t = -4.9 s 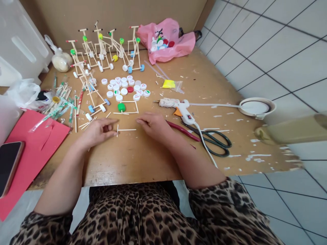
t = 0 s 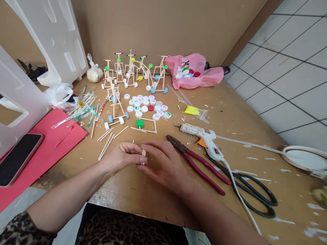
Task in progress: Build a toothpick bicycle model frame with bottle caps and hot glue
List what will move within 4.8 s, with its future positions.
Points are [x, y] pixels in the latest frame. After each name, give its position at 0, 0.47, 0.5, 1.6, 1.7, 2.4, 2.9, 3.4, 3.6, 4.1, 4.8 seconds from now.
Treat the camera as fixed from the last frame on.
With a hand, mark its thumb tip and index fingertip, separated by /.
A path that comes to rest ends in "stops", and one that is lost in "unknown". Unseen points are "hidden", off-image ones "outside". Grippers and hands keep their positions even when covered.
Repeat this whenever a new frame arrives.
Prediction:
pair of short wooden sticks: [144, 157] [144, 159] [144, 159] [114, 118] [112, 118] [118, 124] [124, 133] [136, 155] [144, 168] [144, 168] [144, 162]
left hand: [149, 159]/[144, 156] [148, 159]/[145, 158] [148, 159]/[145, 158] [121, 120]/[117, 121] [118, 118]/[114, 119] [125, 126]/[121, 126] [130, 135]/[126, 133] [144, 156]/[137, 155] [152, 169]/[144, 168] [152, 168]/[145, 168] [152, 165]/[144, 163]
right hand: [140, 160]/[139, 148] [140, 161]/[137, 150] [140, 160]/[137, 149] [121, 167]/[124, 169] [114, 168]/[119, 168] [132, 141]/[125, 131] [127, 134]/[118, 126] [135, 160]/[129, 143] [141, 173]/[138, 154] [142, 172]/[138, 156] [142, 167]/[139, 152]

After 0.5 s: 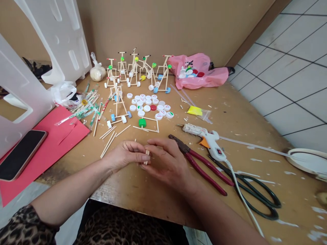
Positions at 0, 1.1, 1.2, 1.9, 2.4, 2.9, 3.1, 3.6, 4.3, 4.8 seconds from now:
pair of short wooden sticks: [147, 158] [117, 117] [116, 117] [122, 122] [127, 132] [139, 154] [147, 166] [147, 166] [147, 161] [146, 160]
left hand: [152, 157]/[148, 157] [124, 119]/[120, 120] [121, 117]/[117, 118] [128, 125]/[124, 124] [134, 133]/[129, 132] [147, 154]/[140, 153] [155, 168]/[147, 167] [156, 166]/[148, 166] [156, 163]/[147, 162] [155, 162]/[147, 161]
right hand: [143, 159]/[140, 148] [123, 166]/[126, 167] [116, 166]/[121, 166] [135, 140]/[128, 130] [130, 133]/[122, 125] [137, 159]/[132, 141] [144, 171]/[141, 152] [145, 171]/[142, 154] [145, 165]/[142, 151] [144, 163]/[141, 151]

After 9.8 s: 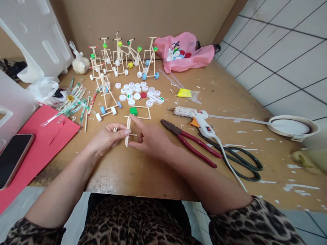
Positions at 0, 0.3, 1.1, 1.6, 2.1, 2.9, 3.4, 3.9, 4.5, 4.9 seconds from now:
pair of short wooden sticks: [115, 130] [114, 129] [115, 131] [113, 129] [113, 130] [117, 132] [117, 132] [110, 128] [106, 123] [102, 119]
pair of longer wooden sticks: [128, 131] [127, 131] [128, 132] [126, 129] [126, 129] [129, 134] [130, 134] [118, 129] [117, 127] [115, 127]
single wooden stick: hidden hidden hidden [146, 154] [157, 144] [148, 159] [148, 160] [149, 139] [139, 138] [136, 146]
left hand: [137, 132]/[127, 133] [136, 133]/[127, 131] [136, 134]/[129, 133] [135, 132]/[126, 129] [136, 131]/[128, 130] [140, 137]/[131, 135] [138, 133]/[130, 135] [119, 127]/[117, 131] [114, 128]/[115, 128] [114, 121]/[113, 123]
right hand: [126, 142]/[126, 114] [124, 147]/[125, 114] [125, 146]/[123, 116] [127, 140]/[127, 117] [137, 120]/[134, 121] [126, 151]/[126, 119] [127, 150]/[127, 120] [138, 117]/[143, 111] [134, 128]/[138, 123] [136, 144]/[134, 139]

